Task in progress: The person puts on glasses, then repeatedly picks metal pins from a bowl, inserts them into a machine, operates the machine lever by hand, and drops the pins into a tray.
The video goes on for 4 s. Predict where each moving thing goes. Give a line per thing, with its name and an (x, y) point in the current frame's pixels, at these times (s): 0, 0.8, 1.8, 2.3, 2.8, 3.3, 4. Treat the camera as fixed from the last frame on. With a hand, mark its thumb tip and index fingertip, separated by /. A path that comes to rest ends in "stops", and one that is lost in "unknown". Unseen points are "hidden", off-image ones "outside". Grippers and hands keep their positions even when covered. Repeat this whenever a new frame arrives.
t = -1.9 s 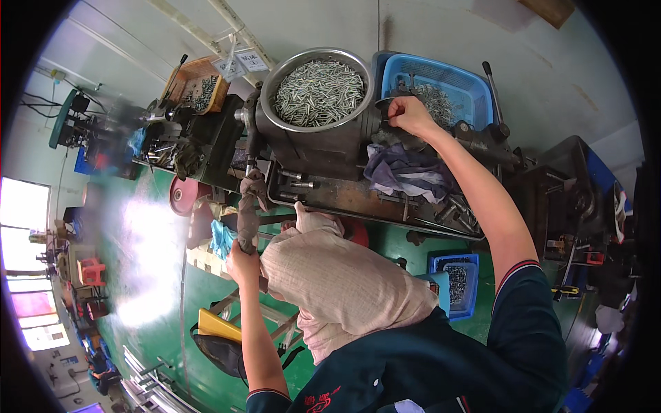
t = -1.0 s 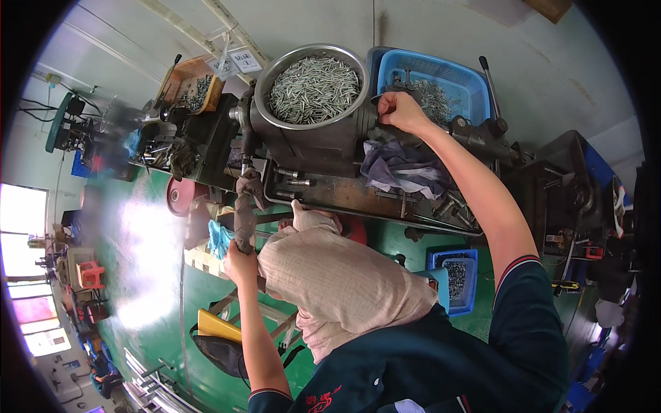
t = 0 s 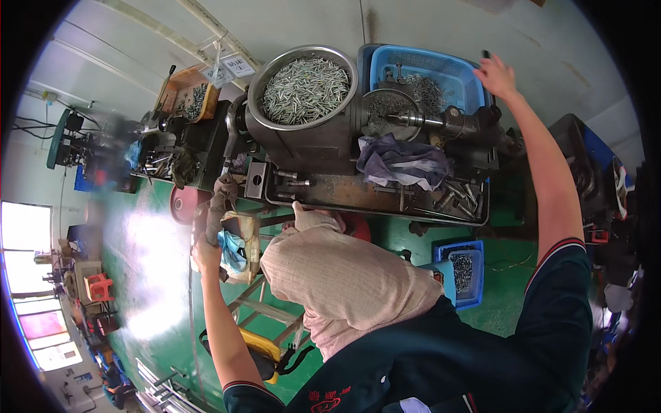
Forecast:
cloth-wrapped clamp lever: (221, 190) (220, 192) (220, 196) (246, 194) (249, 197) (249, 193) (246, 192)
metal feed lever with black grip: (491, 81) (519, 139) (512, 103) (482, 73) stops
left hand: (213, 235)/(207, 234) (213, 235)/(205, 234) (213, 241)/(208, 235) (254, 250)/(245, 247) stops
right hand: (477, 72)/(484, 72) (532, 155)/(541, 168) (506, 104)/(511, 98) (381, 114)/(381, 112) (403, 97)/(407, 93) (316, 92)/(318, 91) (385, 79)/(386, 78)

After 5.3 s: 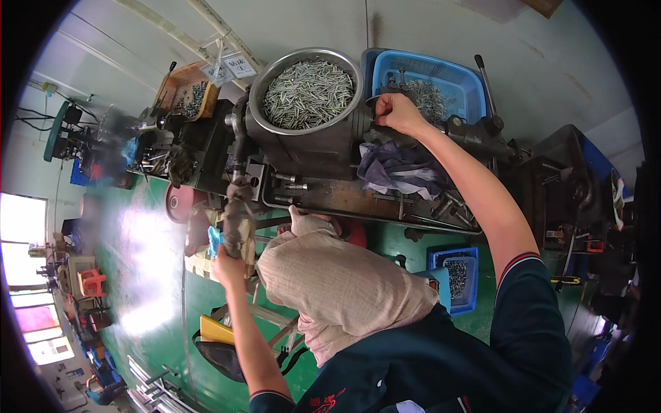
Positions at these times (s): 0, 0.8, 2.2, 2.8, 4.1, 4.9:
cloth-wrapped clamp lever: (237, 194) (218, 194) (216, 198) (228, 196) (246, 198) (244, 196)
metal feed lever with black grip: (485, 84) (500, 93) (517, 150) (497, 89) stops
left hand: (233, 252)/(228, 249) (209, 237)/(203, 235) (207, 238)/(202, 235) (225, 251)/(218, 244) (249, 255)/(240, 250) (249, 254)/(241, 251)
right hand: (378, 122)/(379, 115) (487, 84)/(494, 85) (530, 167)/(540, 175) (400, 119)/(400, 115) (329, 87)/(330, 86) (383, 123)/(386, 121)

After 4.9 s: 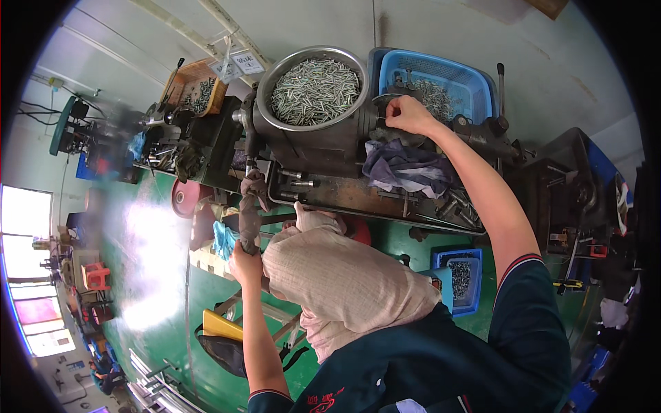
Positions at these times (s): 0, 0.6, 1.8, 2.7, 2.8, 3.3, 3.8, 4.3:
cloth-wrapped clamp lever: (250, 191) (250, 191) (223, 189) (224, 189) (223, 189) (224, 188) (249, 191) (245, 193)
metal feed lever with black grip: (502, 89) (502, 89) (525, 125) (522, 152) (522, 151) (521, 108) (494, 87) (494, 87)
left hand: (253, 249)/(245, 246) (255, 248)/(244, 244) (214, 232)/(208, 229) (212, 231)/(207, 227) (212, 231)/(207, 227) (213, 234)/(207, 230) (254, 249)/(245, 245) (240, 246)/(228, 237)
right hand: (388, 122)/(392, 120) (387, 122)/(388, 119) (532, 119)/(538, 118) (535, 170)/(545, 176) (535, 170)/(545, 177) (483, 107)/(488, 98) (385, 121)/(384, 119) (366, 78)/(378, 74)

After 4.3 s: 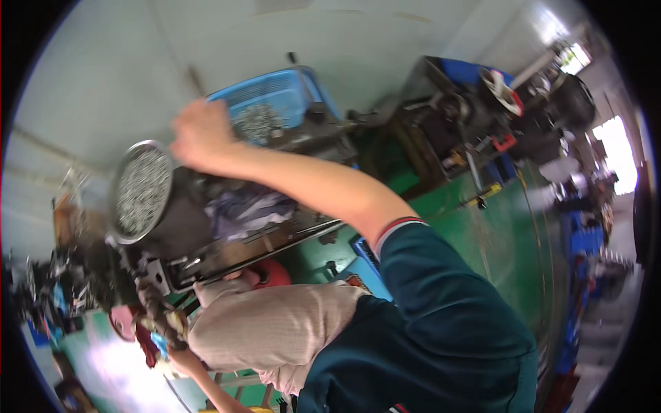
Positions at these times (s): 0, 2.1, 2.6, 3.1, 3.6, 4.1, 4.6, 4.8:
small metal pin: hidden hidden hidden hidden (215, 151) (216, 171) stops
right hand: (178, 149)/(187, 139) (144, 187)/(138, 180) (143, 187)/(139, 180) (147, 166)/(147, 166) (220, 151)/(219, 146) (223, 172)/(221, 167) (220, 170)/(218, 163) (220, 167)/(220, 160)

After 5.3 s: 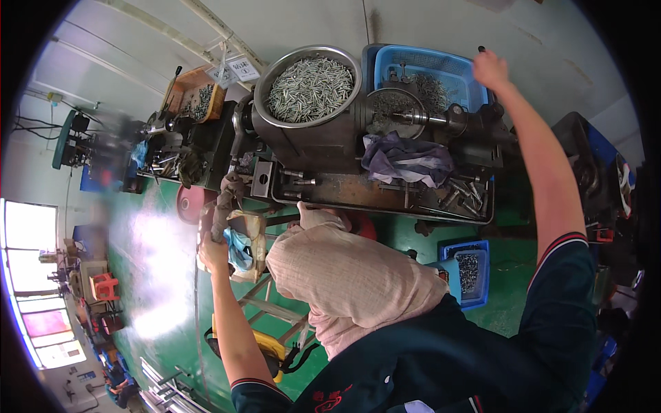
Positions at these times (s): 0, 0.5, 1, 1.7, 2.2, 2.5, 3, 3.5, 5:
cloth-wrapped clamp lever: (226, 192) (225, 193) (226, 193) (227, 194) (252, 194) (254, 194) (255, 192) (255, 193) (244, 192)
metal feed lever with black grip: (489, 75) (522, 134) (520, 136) (521, 105) (481, 70) stops
small metal pin: hidden hidden hidden hidden hidden hidden hidden (360, 59) (376, 112)
left hand: (220, 237)/(213, 236) (221, 238)/(213, 238) (220, 239)/(212, 238) (221, 238)/(215, 237) (260, 249)/(249, 248) (260, 247)/(250, 248) (259, 248)/(251, 248) (259, 249)/(251, 249) (241, 247)/(234, 246)
right hand: (472, 66)/(477, 66) (536, 148)/(545, 159) (534, 153)/(543, 166) (512, 104)/(519, 97) (383, 115)/(383, 113) (389, 112)/(388, 108) (332, 80)/(340, 78) (363, 58)/(365, 58) (380, 116)/(382, 109)

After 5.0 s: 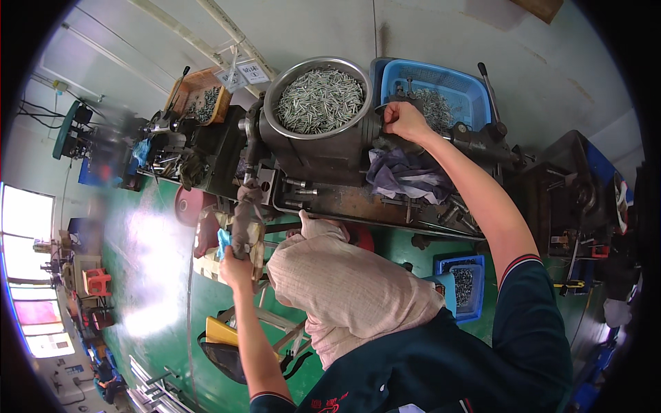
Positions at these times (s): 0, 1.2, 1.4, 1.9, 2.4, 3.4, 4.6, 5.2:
cloth-wrapped clamp lever: (246, 198) (226, 199) (227, 200) (226, 200) (238, 197) (256, 202) stops
metal feed lever with black grip: (490, 90) (521, 154) (521, 155) (520, 154) (492, 90) stops
left hand: (240, 253)/(233, 252) (218, 245)/(213, 243) (218, 245)/(213, 242) (217, 244)/(211, 240) (229, 252)/(223, 249) (258, 258)/(250, 256) stops
right hand: (386, 130)/(388, 123) (532, 169)/(542, 183) (532, 170)/(543, 183) (530, 171)/(541, 185) (429, 116)/(430, 114) (365, 79)/(366, 78) (388, 128)/(389, 121) (385, 131)/(387, 122)

